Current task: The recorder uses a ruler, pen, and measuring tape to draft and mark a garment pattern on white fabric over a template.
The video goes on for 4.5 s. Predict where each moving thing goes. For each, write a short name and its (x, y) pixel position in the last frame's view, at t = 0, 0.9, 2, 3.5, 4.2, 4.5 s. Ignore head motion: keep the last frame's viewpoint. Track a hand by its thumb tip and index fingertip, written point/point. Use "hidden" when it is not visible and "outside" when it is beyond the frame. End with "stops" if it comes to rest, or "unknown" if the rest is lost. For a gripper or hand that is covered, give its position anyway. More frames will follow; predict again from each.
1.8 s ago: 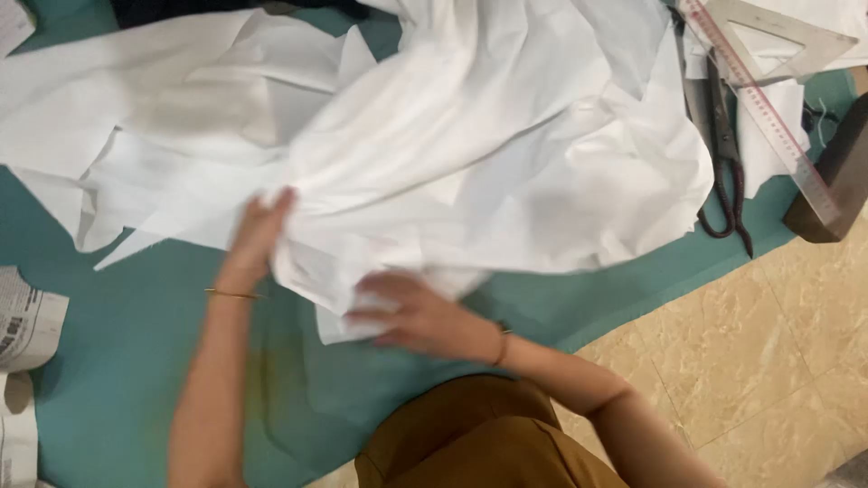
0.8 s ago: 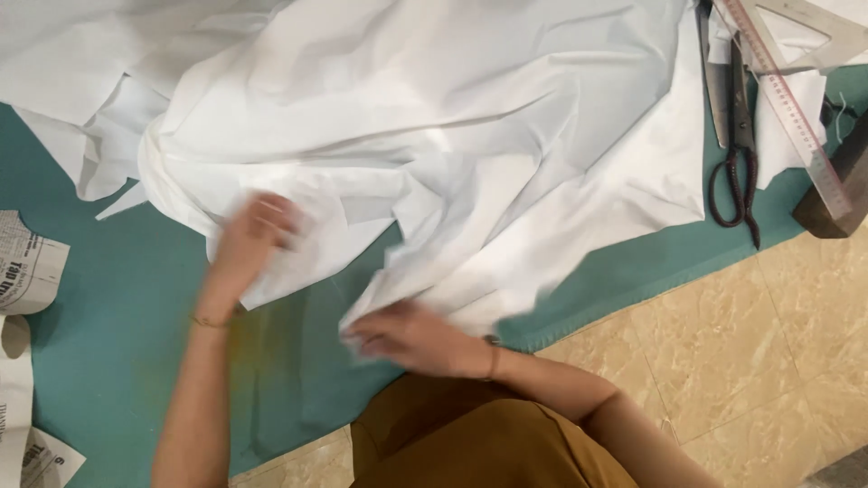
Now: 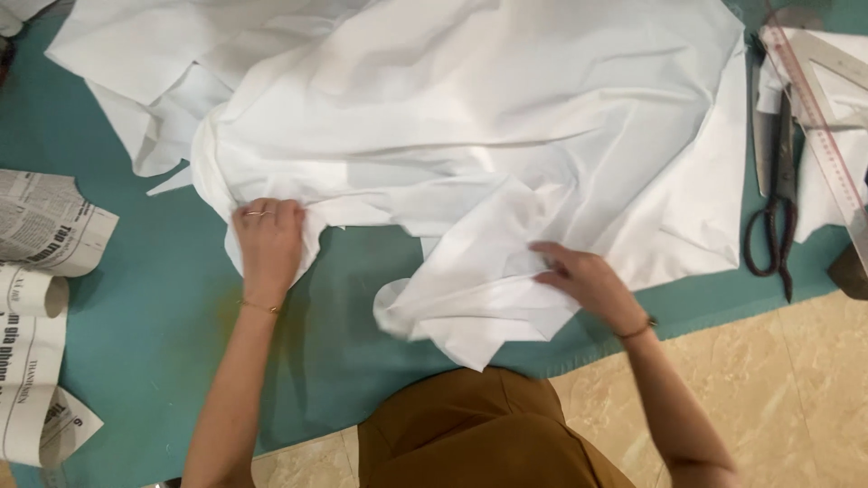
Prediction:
large crumpled white fabric: (441, 136) (429, 134) (421, 127) (439, 155) (408, 143) (367, 130)
left hand: (299, 211)/(293, 212) (381, 260)/(372, 246) (504, 214)/(491, 176) (400, 288)/(394, 279) (222, 254)/(191, 250) (116, 168)/(83, 163)
right hand: (537, 280)/(533, 246) (530, 301)/(526, 258) (572, 177)/(571, 191) (772, 159)/(786, 151) (420, 208)/(430, 152) (413, 41)/(400, 29)

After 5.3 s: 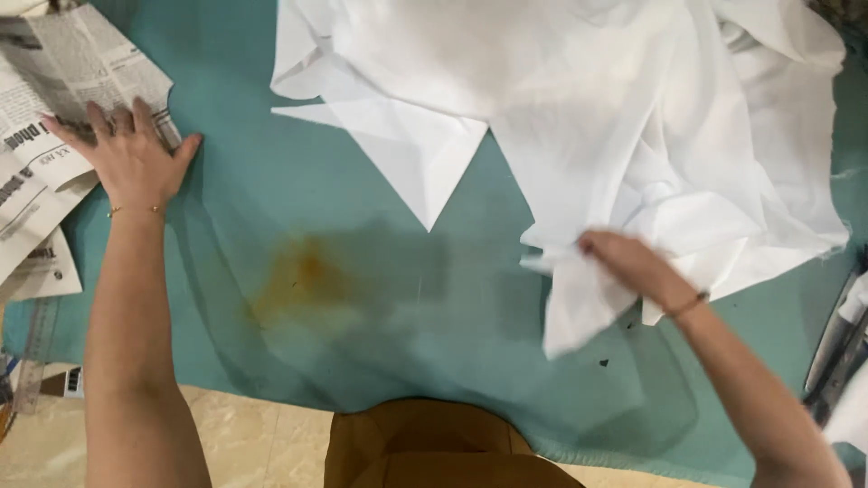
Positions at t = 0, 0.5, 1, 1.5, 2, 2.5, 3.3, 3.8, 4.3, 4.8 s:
large crumpled white fabric: (597, 108) (659, 86) (662, 83) (725, 253) stops
newspaper pattern template: (47, 142) (94, 109) (114, 122) (190, 156) (336, 248) (369, 262) (363, 275) stops
cut white fabric panel: hidden hidden hidden hidden (6, 202) (6, 202) outside outside outside (1, 144)
left hand: (188, 147)/(129, 113) (179, 129)/(161, 130) (151, 147)/(150, 148) (396, 218)/(387, 225) (531, 339)/(528, 316) (389, 316)/(364, 282) outside outside outside (14, 172)/(5, 186)
right hand: (594, 251)/(581, 248) (532, 161)/(489, 134) (596, 43)/(593, 37) (605, 230)/(623, 199) (577, 310)/(609, 275) (643, 324)/(667, 313) (464, 336)/(482, 315) (443, 349)/(459, 329) (440, 358)/(450, 335) (439, 359)/(450, 336)

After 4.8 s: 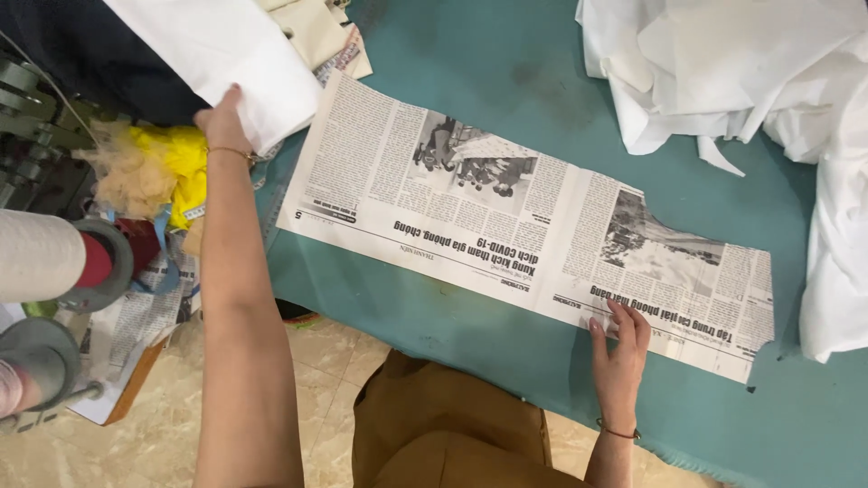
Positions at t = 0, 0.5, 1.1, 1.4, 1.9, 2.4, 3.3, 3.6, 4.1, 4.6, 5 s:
cut white fabric panel: (231, 61) (233, 40) (665, 271) (683, 271) (701, 285) (654, 279) (622, 284) (623, 290) (640, 301) (597, 272) (554, 262)
white measuring tape: (258, 160) (258, 191) (321, 144) stops
left hand: (231, 86)/(216, 98) (201, 28)/(206, 16) (649, 302)/(660, 257) (678, 337)/(661, 314) (661, 303)/(626, 271) (553, 258)/(539, 250) (471, 245)/(460, 246) (476, 252)/(454, 238) (533, 299)/(544, 263) (400, 213)/(398, 206) (365, 196)/(355, 184)
right hand: (595, 322)/(611, 302) (596, 321)/(613, 298) (667, 346)/(684, 327) (691, 349)/(691, 328) (635, 334)/(655, 315) (628, 324)/(679, 302) (770, 380)/(773, 391) (773, 391)/(779, 394) (672, 344)/(704, 324) (702, 333)/(732, 313) (693, 325)/(717, 305)

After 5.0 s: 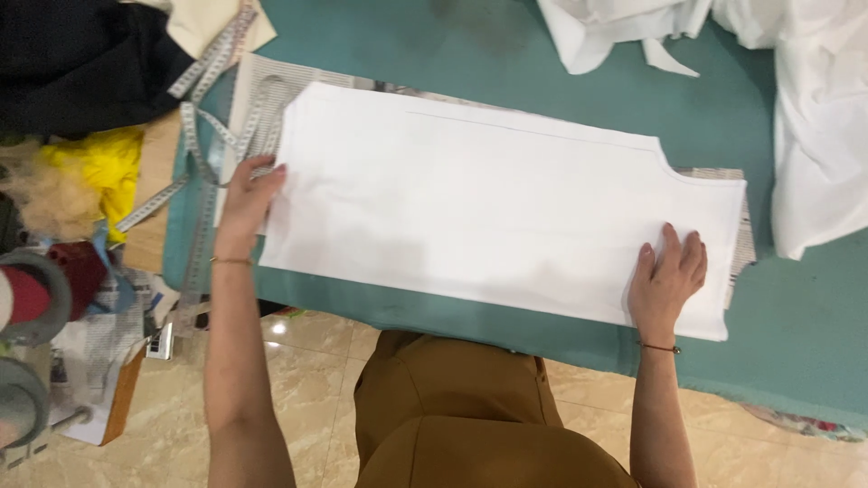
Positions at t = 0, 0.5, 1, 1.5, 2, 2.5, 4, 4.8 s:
cut white fabric panel: (495, 210) (504, 209) (512, 221) (512, 221) (512, 221) (512, 221) (466, 274) (470, 274)
clear ruler with red scale: outside outside outside outside outside outside (379, 214) (415, 205)
left hand: (285, 173)/(273, 162) (312, 101)/(271, 41) (439, 203)/(430, 160) (445, 209)/(430, 162) (629, 307)/(638, 265) (667, 334)/(683, 295) (301, 288)/(291, 289) (435, 330)/(438, 317)
right hand: (641, 250)/(661, 226) (513, 223)/(530, 199) (541, 222)/(562, 196) (686, 264)/(716, 248) outside outside (518, 290)/(536, 265) (551, 301)/(574, 276)

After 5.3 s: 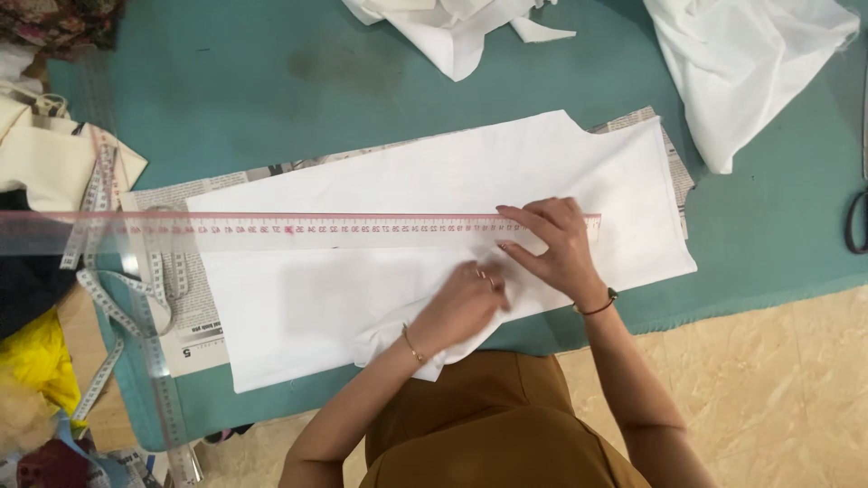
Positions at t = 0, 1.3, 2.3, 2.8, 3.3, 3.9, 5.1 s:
clear ruler with red scale: (292, 230) (329, 222) (349, 219) (367, 222) (376, 305) (182, 211) (354, 197)
left hand: (503, 306)/(508, 307) (197, 246)/(152, 232) (251, 237)/(215, 211) (261, 240)/(232, 222) (391, 277)/(379, 269) (441, 251)/(442, 233) (251, 251)/(202, 234)
right hand: (500, 244)/(504, 212) (536, 171)/(540, 150) (541, 166)/(550, 145) (525, 159)/(538, 139) unknown

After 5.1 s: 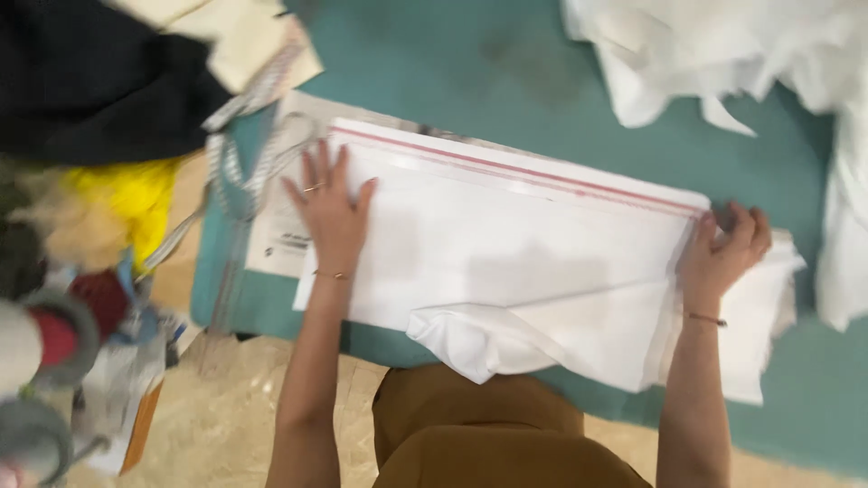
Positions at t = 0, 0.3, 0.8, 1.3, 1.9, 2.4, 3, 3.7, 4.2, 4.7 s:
clear ruler with red scale: (529, 179) (552, 184) (542, 184) (538, 186) (548, 188) (556, 188) (563, 184) (572, 185) stops
left hand: (376, 183)/(344, 150) (384, 181)/(357, 148) (377, 181)/(350, 148) (375, 180)/(347, 148) (377, 181)/(352, 151) (384, 180)/(360, 150) (388, 177)/(362, 146) (402, 161)/(385, 148) (579, 312)/(579, 278) (722, 432)/(737, 395)
right hand: (699, 225)/(718, 213) (734, 244)/(755, 229) (724, 238)/(734, 225) (720, 246)/(731, 230) (727, 248)/(737, 231) (734, 242)/(743, 229) (736, 244)/(742, 227) (740, 243)/(758, 229) (792, 331)/(825, 323) outside

